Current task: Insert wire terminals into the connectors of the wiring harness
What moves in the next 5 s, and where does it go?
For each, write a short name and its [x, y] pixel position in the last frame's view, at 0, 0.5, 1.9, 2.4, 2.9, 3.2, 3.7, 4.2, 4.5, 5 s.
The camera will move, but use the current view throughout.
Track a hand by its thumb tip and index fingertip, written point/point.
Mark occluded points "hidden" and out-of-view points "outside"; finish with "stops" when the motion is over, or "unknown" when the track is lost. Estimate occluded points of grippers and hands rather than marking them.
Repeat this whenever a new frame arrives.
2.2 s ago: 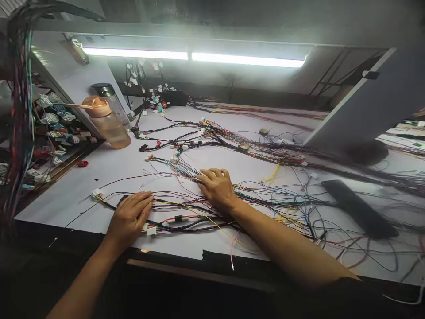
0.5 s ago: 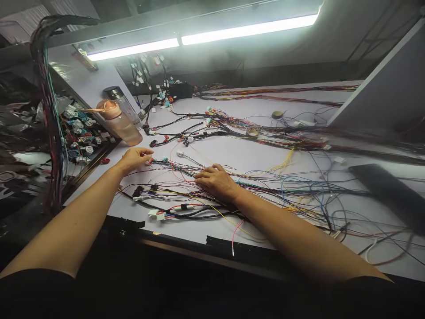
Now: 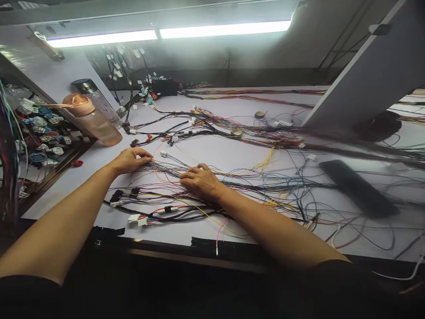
black connector with yellow and purple wires: [117, 196] [117, 196] [117, 196] [117, 196] [117, 196] [117, 196] [111, 191] [138, 160] [137, 166] [138, 163]
thin red wire: [161, 155] [160, 145] [154, 170] [154, 176] [161, 179] [166, 182] stops
left hand: [153, 160]/[151, 158] [159, 145]/[160, 144] [105, 164]/[107, 164] unknown
right hand: [183, 184]/[183, 184] [182, 184]/[182, 185] [197, 151]/[190, 156] [217, 201]/[217, 202] [214, 202]/[213, 203] [213, 201]/[213, 204] [203, 201]/[210, 202] [204, 199]/[211, 203] stops

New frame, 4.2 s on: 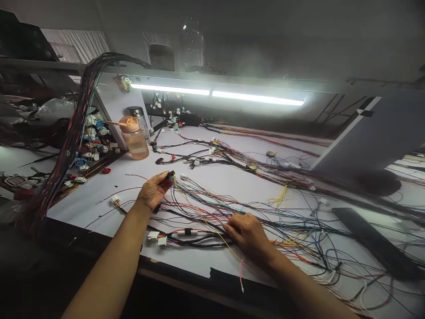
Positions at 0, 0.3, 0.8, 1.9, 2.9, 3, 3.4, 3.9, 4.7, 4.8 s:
black connector with yellow and purple wires: [170, 175] [168, 181] [170, 177] [167, 178] [159, 177] stops
black-taped harness branch with black connector: [160, 161] [160, 161] [160, 161] [160, 161] [154, 164] stops
left hand: [167, 175]/[167, 172] [165, 180]/[164, 177] [167, 172]/[171, 169] [162, 173]/[169, 173] [156, 168]/[142, 167] [156, 168]/[142, 167] [160, 170]/[148, 167] stops
right hand: [226, 224]/[230, 231] [226, 225]/[233, 232] [227, 224]/[232, 232] [225, 220]/[225, 223] [161, 164]/[162, 165] [161, 165]/[161, 165] stops

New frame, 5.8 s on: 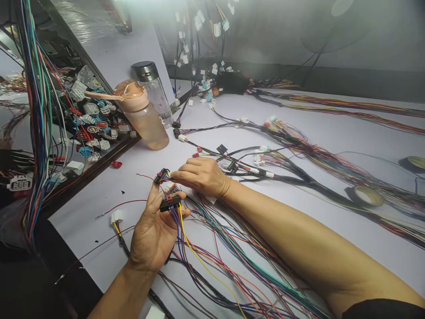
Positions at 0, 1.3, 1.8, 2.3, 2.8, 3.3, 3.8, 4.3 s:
black connector with yellow and purple wires: [171, 204] [155, 199] [147, 207] [143, 226] [145, 226] [147, 225] [148, 223] [146, 227]
black-taped harness branch with black connector: [162, 176] [174, 168] stops
wire bunch with teal and white connectors: [205, 200] [205, 200] [205, 200] [205, 200] [205, 200] [205, 200] [203, 202] [202, 189]
left hand: [164, 193]/[164, 177] [149, 192]/[151, 184] [142, 201]/[141, 194] [142, 221]/[147, 208] [142, 223]/[148, 210] [145, 222]/[150, 208] [144, 222]/[151, 207] [142, 225]/[152, 209]
right hand: [175, 181]/[173, 177] [179, 166]/[181, 164] [252, 216]/[246, 212] [261, 249]/[258, 242] [263, 246]/[257, 242] [265, 246]/[258, 242] [219, 223]/[217, 216] [205, 188]/[208, 187]

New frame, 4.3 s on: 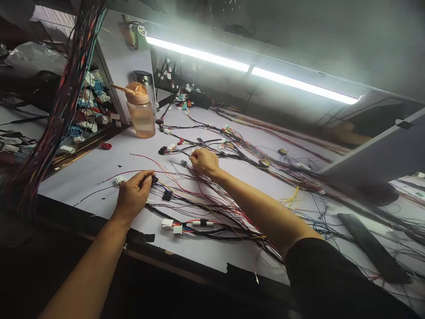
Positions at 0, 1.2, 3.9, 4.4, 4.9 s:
right hand: [191, 158]/[192, 160] [245, 196]/[244, 197] [244, 198]/[242, 199] [244, 196]/[244, 199] [247, 196]/[246, 201]

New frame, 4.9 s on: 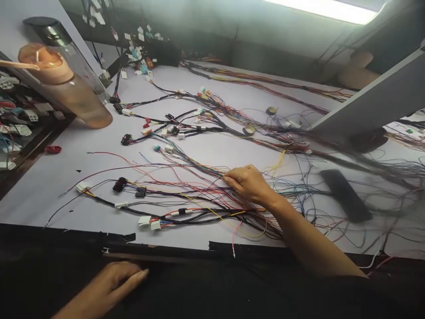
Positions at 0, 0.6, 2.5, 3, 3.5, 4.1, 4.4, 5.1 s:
white and orange connector with multicolored wires: hidden hidden hidden [89, 193] [103, 198] [104, 215] [108, 217] [103, 218]
left hand: [147, 272]/[140, 283] [129, 183]/[132, 176] unknown
right hand: [226, 177]/[226, 181] [165, 140]/[169, 141] [197, 191]/[196, 190] [222, 187]/[218, 187] [185, 204]/[182, 182] [177, 227]/[166, 221] [177, 235]/[166, 230] [179, 247]/[170, 239]

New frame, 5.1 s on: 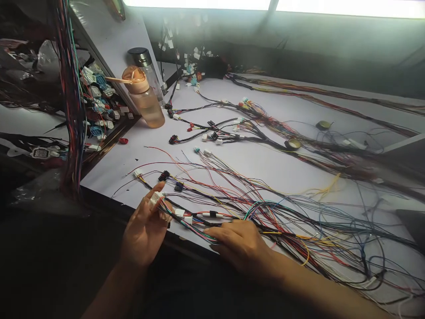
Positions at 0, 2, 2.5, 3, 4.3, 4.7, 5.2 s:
white and orange connector with multicolored wires: [157, 199] [156, 184] [159, 188] [159, 194] [186, 145] [189, 145] [190, 146]
left hand: [149, 202]/[160, 186] [172, 193]/[166, 186] [175, 196]/[168, 190] [177, 201]/[172, 195] [185, 144]/[188, 140] [187, 146]/[191, 141] [189, 147]/[193, 142]

